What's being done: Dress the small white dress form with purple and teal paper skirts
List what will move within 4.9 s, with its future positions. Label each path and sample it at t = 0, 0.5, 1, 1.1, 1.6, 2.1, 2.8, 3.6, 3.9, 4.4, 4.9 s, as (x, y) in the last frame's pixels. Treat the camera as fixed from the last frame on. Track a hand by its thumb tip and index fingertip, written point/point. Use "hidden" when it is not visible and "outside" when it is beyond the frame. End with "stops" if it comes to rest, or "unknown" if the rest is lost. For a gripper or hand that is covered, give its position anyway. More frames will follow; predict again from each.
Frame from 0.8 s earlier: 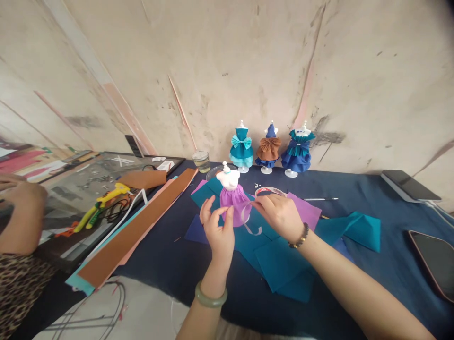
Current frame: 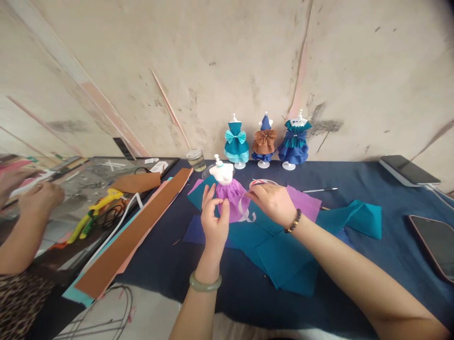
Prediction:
left hand: (226, 201)/(226, 206) (224, 199)/(223, 202) (223, 199)/(216, 199) (223, 198)/(217, 199) (223, 198)/(220, 197) (227, 197)/(216, 193) (237, 195)/(220, 179) (236, 198)/(223, 183) (237, 198)/(224, 183) stops
right hand: (247, 193)/(253, 196) (244, 191)/(252, 193) (242, 190)/(249, 192) (242, 190)/(249, 192) (242, 190)/(250, 192) (242, 191)/(249, 192) (241, 192)/(249, 195) (251, 193)/(246, 196) (242, 206)/(245, 201) (246, 203)/(250, 203) (259, 191)/(258, 195)

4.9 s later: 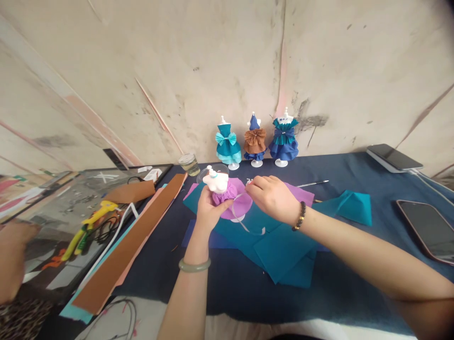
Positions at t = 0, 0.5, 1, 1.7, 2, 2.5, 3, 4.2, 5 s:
thin white tape strip: (236, 208) (237, 206) (242, 205) (245, 203) (245, 201) (244, 205) (243, 208) (245, 205) (245, 200)
left hand: (233, 200)/(220, 183) (234, 201)/(219, 180) (236, 209)/(229, 192) (234, 206)/(226, 185) (235, 203)/(226, 176) (232, 197)/(218, 195) (235, 197)/(224, 197) (239, 198)/(230, 182) (238, 198)/(230, 180)
right hand: (251, 190)/(251, 194) (248, 192)/(248, 193) (248, 191)/(247, 191) (240, 190)/(238, 190) (237, 191)/(236, 191) (240, 189)/(242, 192) (242, 188)/(245, 192) (244, 190)/(246, 193) (245, 191)/(249, 190)

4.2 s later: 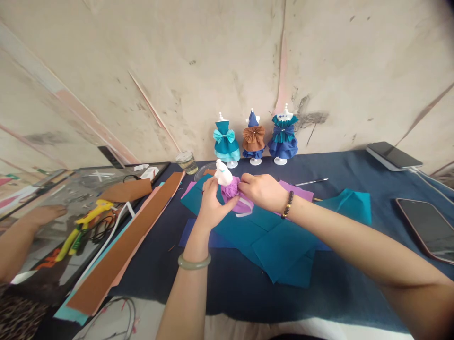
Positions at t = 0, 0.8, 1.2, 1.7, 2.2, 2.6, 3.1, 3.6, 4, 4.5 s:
thin white tape strip: (244, 204) (244, 199) (242, 198) (236, 203) (238, 209) (238, 213) (245, 219) (239, 207) stops
left hand: (238, 197)/(229, 180) (236, 197)/(228, 178) (238, 198)/(233, 180) (234, 206)/(231, 189) (238, 210)/(235, 192) (235, 210)/(233, 192) (243, 208)/(239, 177) (232, 204)/(223, 185) (233, 207)/(227, 184) (230, 207)/(225, 187)
right hand: (243, 189)/(245, 191) (243, 189)/(247, 189) (247, 182)/(246, 182) (247, 187)/(244, 186) (244, 190)/(239, 194) (238, 192)/(238, 193) (241, 194)/(236, 197) (240, 195)/(234, 192) (241, 198)/(235, 194) (241, 198)/(241, 198)

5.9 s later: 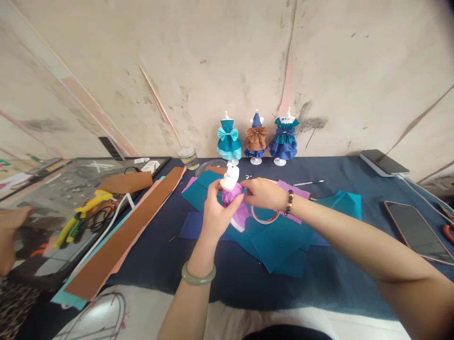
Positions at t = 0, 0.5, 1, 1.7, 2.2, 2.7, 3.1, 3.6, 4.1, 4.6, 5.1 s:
white dress form with purple paper skirt: (233, 194) (227, 194) (227, 194) (226, 194) (227, 193) (226, 190) (224, 189) (222, 191) (225, 193) (221, 193) (218, 193)
thin white tape strip: (237, 223) (237, 198) (235, 195) (231, 197) (232, 197) (232, 195) (230, 200) (233, 196) (231, 196) (230, 198) (227, 205)
left hand: (239, 196)/(226, 182) (228, 191)/(226, 183) (229, 191)/(228, 183) (226, 190)/(228, 181) (225, 190)/(230, 177) (223, 188)/(221, 171) (229, 190)/(216, 179) (224, 190)/(216, 178) (227, 194)/(220, 179) (229, 199)/(213, 177) (226, 197)/(215, 183)
right hand: (244, 196)/(244, 198) (246, 197)/(247, 198) (246, 191)/(245, 192) (240, 191)/(239, 192) (239, 191)/(238, 190) (240, 191)/(239, 195) (235, 197)/(239, 200) (244, 191)/(244, 194) (238, 190)/(235, 185) (239, 194)/(234, 195) (236, 203)/(229, 201)

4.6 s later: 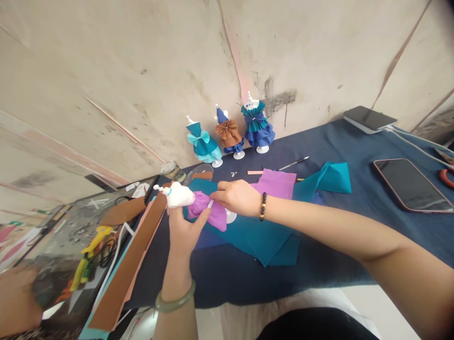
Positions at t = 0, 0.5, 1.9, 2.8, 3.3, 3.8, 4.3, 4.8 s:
white dress form with purple paper skirt: (198, 203) (194, 204) (198, 201) (202, 201) (203, 201) (203, 200) (208, 204) (217, 207)
thin white tape strip: (210, 204) (207, 212) (212, 211) (212, 206) (213, 202) (215, 197) (233, 219) (225, 218)
left hand: (206, 207)/(186, 189) (203, 205)/(191, 194) (207, 205)/(198, 194) (211, 205)/(202, 192) (212, 206)/(203, 196) (213, 204)/(198, 193) (215, 211)/(203, 194) (219, 216)/(213, 201)
right hand: (217, 199)/(215, 200) (215, 208)/(211, 207) (218, 210)/(222, 210) (214, 201)/(219, 199) (216, 200)/(222, 200) (216, 201)/(212, 190) (224, 197)/(217, 193) (208, 193)/(210, 198)

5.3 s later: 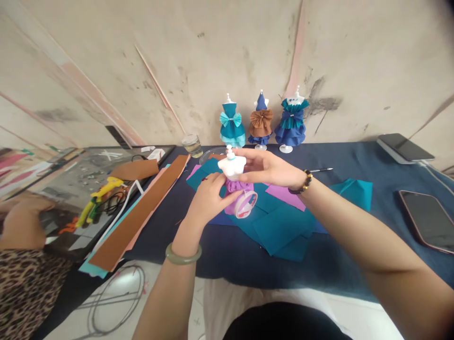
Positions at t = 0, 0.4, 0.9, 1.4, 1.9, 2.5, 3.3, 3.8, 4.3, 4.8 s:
white dress form with purple paper skirt: (236, 180) (229, 182) (221, 187) (226, 185) (240, 183) (240, 183) (240, 183) (240, 183) (240, 183) (243, 176)
roll of double-sided tape: (245, 204) (243, 200) (243, 204) (241, 207) (249, 211) (240, 221) (239, 219) (243, 221) (245, 218) (241, 213)
thin white tape strip: (238, 198) (232, 194) (213, 237) (203, 262) (213, 261) (225, 260) (225, 256) (230, 255) stops
small black-bladed scissors: hidden hidden hidden hidden hidden hidden (346, 165) (259, 194) (249, 195) (246, 187)
left hand: (241, 192)/(234, 177) (227, 204)/(228, 205) (261, 217)/(264, 216) (247, 205)/(234, 202) (236, 204)/(235, 204) (238, 206)/(236, 203) (238, 203)/(236, 199) (242, 205)/(241, 203) (244, 204)/(243, 198) (229, 203)/(236, 203)
right hand: (240, 177)/(224, 157) (228, 171)/(227, 156) (226, 173)/(223, 150) (225, 176)/(222, 148) (285, 159)/(281, 152) (315, 173)/(313, 172) (352, 165)/(350, 166) (269, 199)/(263, 188) (255, 193)/(235, 177) (250, 183)/(239, 169)

